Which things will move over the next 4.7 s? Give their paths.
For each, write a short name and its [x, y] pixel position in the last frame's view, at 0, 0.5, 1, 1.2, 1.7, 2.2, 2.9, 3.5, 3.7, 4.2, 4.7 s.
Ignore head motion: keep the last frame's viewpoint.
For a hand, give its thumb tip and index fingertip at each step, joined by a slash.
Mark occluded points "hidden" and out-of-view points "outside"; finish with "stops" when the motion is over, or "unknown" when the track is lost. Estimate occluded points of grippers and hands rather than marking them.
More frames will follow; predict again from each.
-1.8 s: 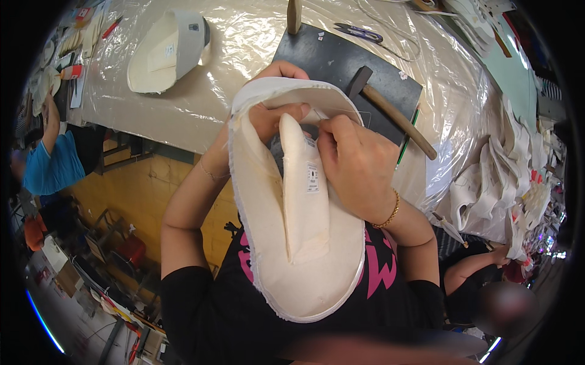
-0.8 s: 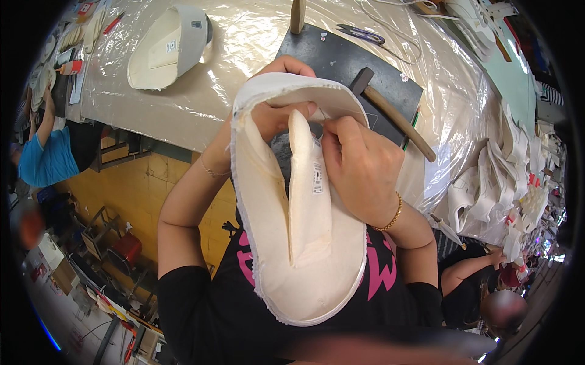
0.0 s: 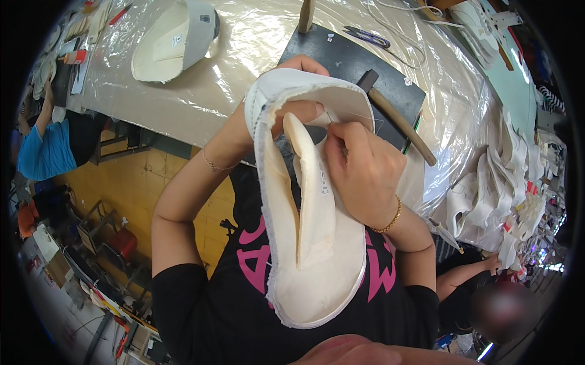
white shoe upper: [309, 201] [311, 200] [309, 201] [310, 202] [312, 200] [313, 200] [303, 198] [300, 195] [301, 195] [294, 195] [295, 198]
sewing needle with white thread: [328, 118] [330, 120] [331, 120] [330, 119] [330, 118] [328, 116] [322, 113] [319, 109] [317, 108] [312, 110] [315, 114]
left hand: [327, 110]/[326, 86] [329, 113]/[326, 86] [327, 112]/[323, 86] [328, 111]/[325, 86] [328, 112]/[327, 89] [326, 110]/[325, 91] [313, 104]/[311, 84] [310, 102]/[308, 83] [310, 103]/[306, 85] [303, 102]/[299, 83] [309, 108]/[301, 84]
right hand: [331, 138]/[336, 135] [335, 140]/[338, 136] [334, 139]/[338, 137] [332, 138]/[337, 136] [333, 137]/[336, 133] [331, 133]/[335, 131] [328, 136]/[335, 136] [326, 130]/[332, 128] [322, 126]/[330, 125] [318, 130]/[332, 132] [322, 136]/[333, 139]

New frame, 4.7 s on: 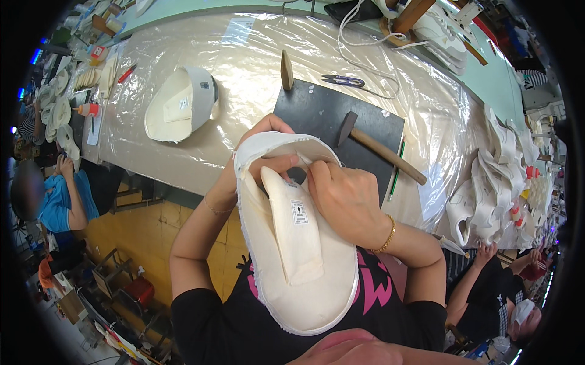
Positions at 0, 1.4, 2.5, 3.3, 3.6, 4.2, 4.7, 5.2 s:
white shoe upper: [295, 232] [302, 230] [307, 233] [309, 233] [308, 235] [312, 237] [304, 243] [291, 248]
sewing needle with white thread: [304, 162] [306, 163] [298, 151] hidden hidden hidden [301, 138] hidden
left hand: [297, 157]/[288, 138] [290, 143]/[285, 133] [285, 143]/[293, 132] [285, 143]/[291, 137] [285, 149]/[291, 141] [289, 154]/[291, 140] [283, 154]/[293, 147] [289, 173]/[289, 159]
right hand: [313, 178]/[322, 180] [316, 178]/[320, 178] [307, 162]/[309, 153] [302, 161]/[305, 156] [304, 158]/[305, 149] [299, 161]/[295, 157] [298, 123]/[296, 118] [258, 115]/[251, 112]

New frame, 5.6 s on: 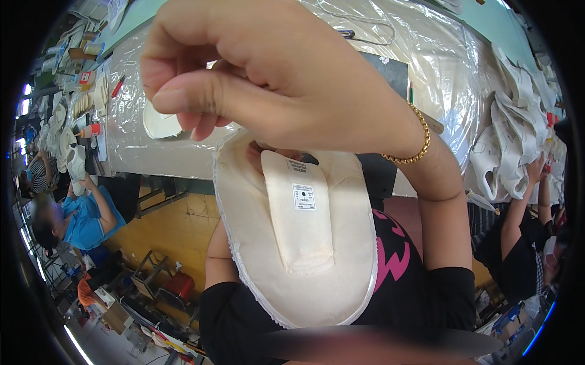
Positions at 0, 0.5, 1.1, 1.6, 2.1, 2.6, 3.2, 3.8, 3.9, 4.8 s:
sewing needle with white thread: hidden hidden [118, 93] [111, 105] [109, 112] [262, 123] [404, 158] [304, 148] stops
left hand: [279, 137]/[279, 124] [268, 136]/[269, 125] [277, 136]/[276, 128] [286, 132]/[281, 122] [287, 138]/[278, 126] [292, 146]/[281, 130] [287, 141]/[276, 122] [281, 143]/[274, 122] stops
right hand: [168, 102]/[179, 98] [164, 117]/[167, 99] [153, 96]/[147, 91] [139, 98]/[135, 95] [137, 103]/[129, 101] [210, 64]/[205, 61] [401, 146]/[403, 139] [326, 161]/[320, 151] stops

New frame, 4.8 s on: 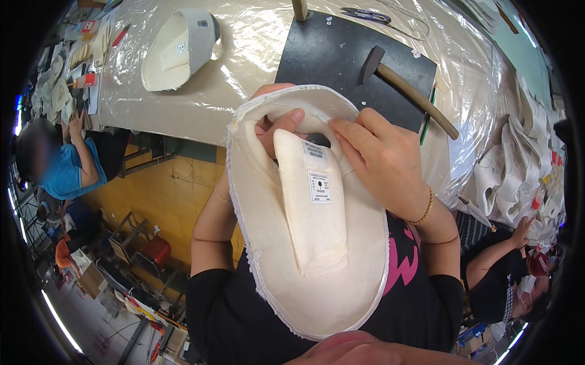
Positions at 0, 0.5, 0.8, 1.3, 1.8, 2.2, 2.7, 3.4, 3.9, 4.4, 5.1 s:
white shoe upper: [310, 210] [311, 209] [311, 209] [308, 209] [310, 208] [310, 208] [309, 197] [305, 198] [307, 202] stops
sewing needle with white thread: [323, 120] [322, 119] [324, 120] [318, 120] [316, 120] [320, 122] [325, 109] [320, 122] stops
left hand: [301, 111]/[293, 91] [301, 112]/[296, 88] [301, 110]/[292, 84] [296, 110]/[288, 87] [298, 111]/[291, 87] [301, 116]/[297, 92] [294, 91]/[314, 93] [294, 75]/[314, 82] [299, 84]/[318, 92] [291, 85]/[314, 94] [294, 91]/[311, 91]
right hand: [346, 143]/[338, 126] [347, 141]/[340, 126] [341, 137]/[338, 126] [339, 142]/[335, 126] [336, 141]/[331, 128] [345, 149]/[340, 130] [347, 138]/[346, 124] [340, 149]/[341, 137] [338, 141]/[336, 136] [339, 148]/[337, 129] [334, 134]/[333, 128]

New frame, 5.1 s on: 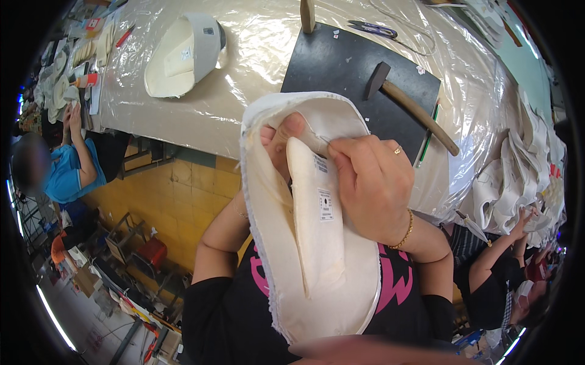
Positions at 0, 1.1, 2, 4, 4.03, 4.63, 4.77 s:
white shoe upper: [313, 217] [308, 220] [307, 219] [324, 221] [326, 220] [273, 223] [282, 229]
sewing needle with white thread: [324, 140] [319, 137] [301, 121] hidden hidden [327, 85] [326, 74]
left hand: [300, 110]/[317, 109] [294, 118]/[303, 110] [287, 118]/[292, 109] [284, 121]/[296, 114] [287, 122]/[297, 113] [276, 130]/[296, 109] [223, 137]/[301, 115]
right hand: [338, 154]/[337, 148] [335, 157]/[338, 153] [315, 141]/[316, 127] [296, 136]/[314, 133] [296, 136]/[313, 132] [316, 48]/[314, 56] [314, 42]/[313, 45]

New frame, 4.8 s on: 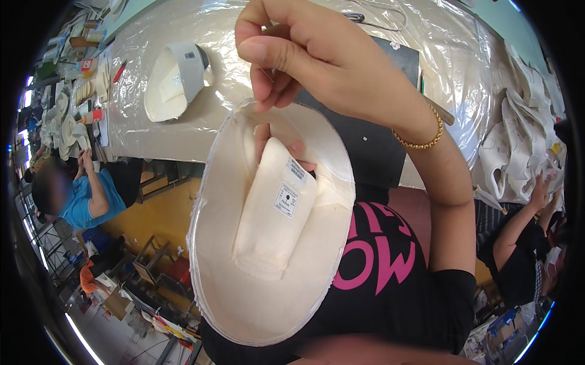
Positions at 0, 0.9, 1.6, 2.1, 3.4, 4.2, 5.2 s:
sewing needle with white thread: [264, 72] [190, 35] [178, 44] [167, 45] [386, 99] [384, 95] hidden
left hand: [205, 144]/[275, 113] [204, 152]/[272, 122] [218, 148]/[261, 123] [264, 151]/[269, 130] unknown
right hand: [243, 49]/[249, 52] [189, 28]/[210, 51] [199, 22]/[211, 50] [184, 31]/[213, 43] [437, 89]/[405, 76] [418, 82]/[395, 77] unknown

